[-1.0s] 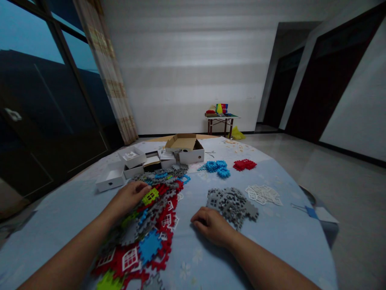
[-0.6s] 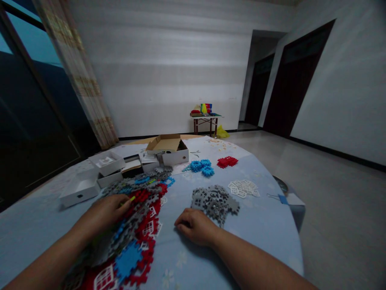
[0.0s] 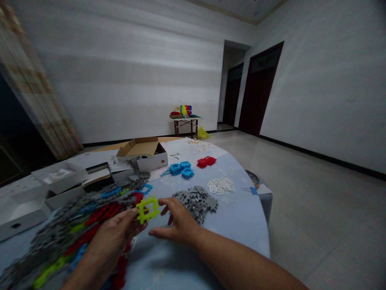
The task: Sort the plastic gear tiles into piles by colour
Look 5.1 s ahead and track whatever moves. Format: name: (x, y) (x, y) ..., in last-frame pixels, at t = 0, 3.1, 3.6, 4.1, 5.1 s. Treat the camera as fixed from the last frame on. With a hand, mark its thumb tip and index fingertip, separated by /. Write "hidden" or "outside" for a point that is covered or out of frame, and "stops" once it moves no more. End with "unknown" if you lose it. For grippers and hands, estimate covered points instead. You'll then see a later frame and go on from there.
lime green frame tile: (148, 209) (213, 172) stops
bunch of white lattice pieces: (221, 186) (221, 186) (224, 191) (229, 192) (229, 192)
right hand: (151, 238)/(156, 203) (209, 186)/(211, 182) (217, 188)/(216, 183) (189, 202)/(194, 185) (194, 190)/(192, 192)

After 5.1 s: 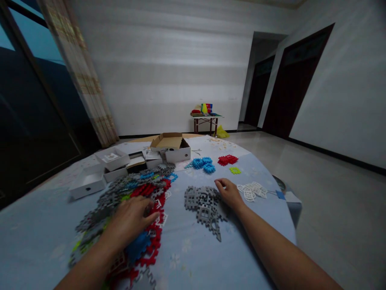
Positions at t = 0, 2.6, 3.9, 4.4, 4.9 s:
right hand: (217, 182)/(214, 184) (201, 172)/(198, 168) (185, 204)/(179, 199) (175, 213)/(168, 203) (161, 227)/(153, 207)

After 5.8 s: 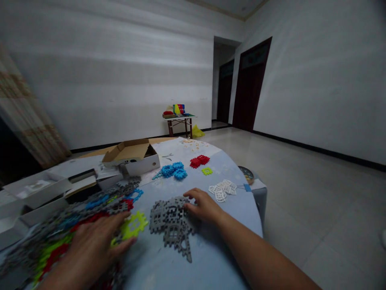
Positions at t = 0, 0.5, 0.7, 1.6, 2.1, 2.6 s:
lime green window tile: (134, 225) (199, 173) (203, 180) stops
lime green frame tile: hidden hidden hidden hidden (101, 253) (107, 242)
left hand: (135, 235)/(132, 214) (200, 178)/(195, 170) (203, 174)/(198, 168) (183, 165)/(182, 165) (104, 229)/(104, 227) (111, 248)/(110, 231)
right hand: (186, 206)/(183, 196) (190, 201)/(186, 196) (191, 199)/(186, 194) (192, 195)/(189, 192) (193, 198)/(190, 197) (193, 198)/(190, 196)

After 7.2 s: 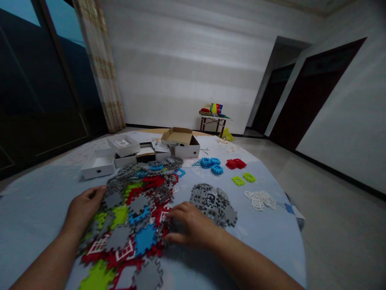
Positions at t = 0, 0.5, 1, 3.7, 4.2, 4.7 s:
grey frame tile: (165, 230) (190, 197) (214, 189) hidden hidden hidden
solid blue tile: (145, 238) (145, 238) (145, 238) (215, 165) (215, 166) (217, 169)
right hand: (168, 242)/(165, 220) (192, 211)/(187, 188) (211, 190)/(209, 177) (213, 170)/(219, 166) (213, 171)/(220, 166) (188, 173)/(185, 165)

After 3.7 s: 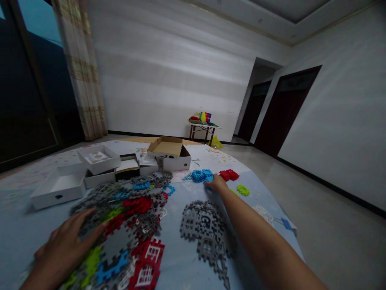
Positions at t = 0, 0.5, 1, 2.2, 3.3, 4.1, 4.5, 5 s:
blue frame tile: (112, 267) (112, 267) (112, 267) (112, 267) hidden (151, 227) (172, 203) (169, 215)
right hand: (206, 184)/(213, 180) (207, 185)/(213, 179) (180, 193)/(176, 183) (206, 212)/(194, 204) (107, 267)/(108, 237) (147, 246)/(143, 220) (168, 220)/(165, 194) (174, 217)/(167, 213)

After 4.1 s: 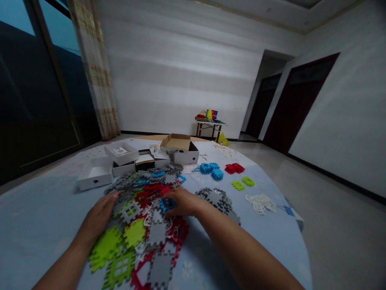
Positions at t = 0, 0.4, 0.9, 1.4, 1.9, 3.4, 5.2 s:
blue frame tile: (168, 205) (184, 187) (181, 197) (190, 204) (189, 203) (206, 179) (206, 179)
red gear tile: hidden hidden (183, 187) (183, 187) (183, 187) (183, 187) (235, 164)
right hand: (166, 218)/(161, 200) (181, 199)/(178, 180) (186, 198)/(180, 195) (197, 184)/(196, 181) (192, 207)/(185, 198) (213, 186)/(205, 186) (238, 169)/(237, 169)

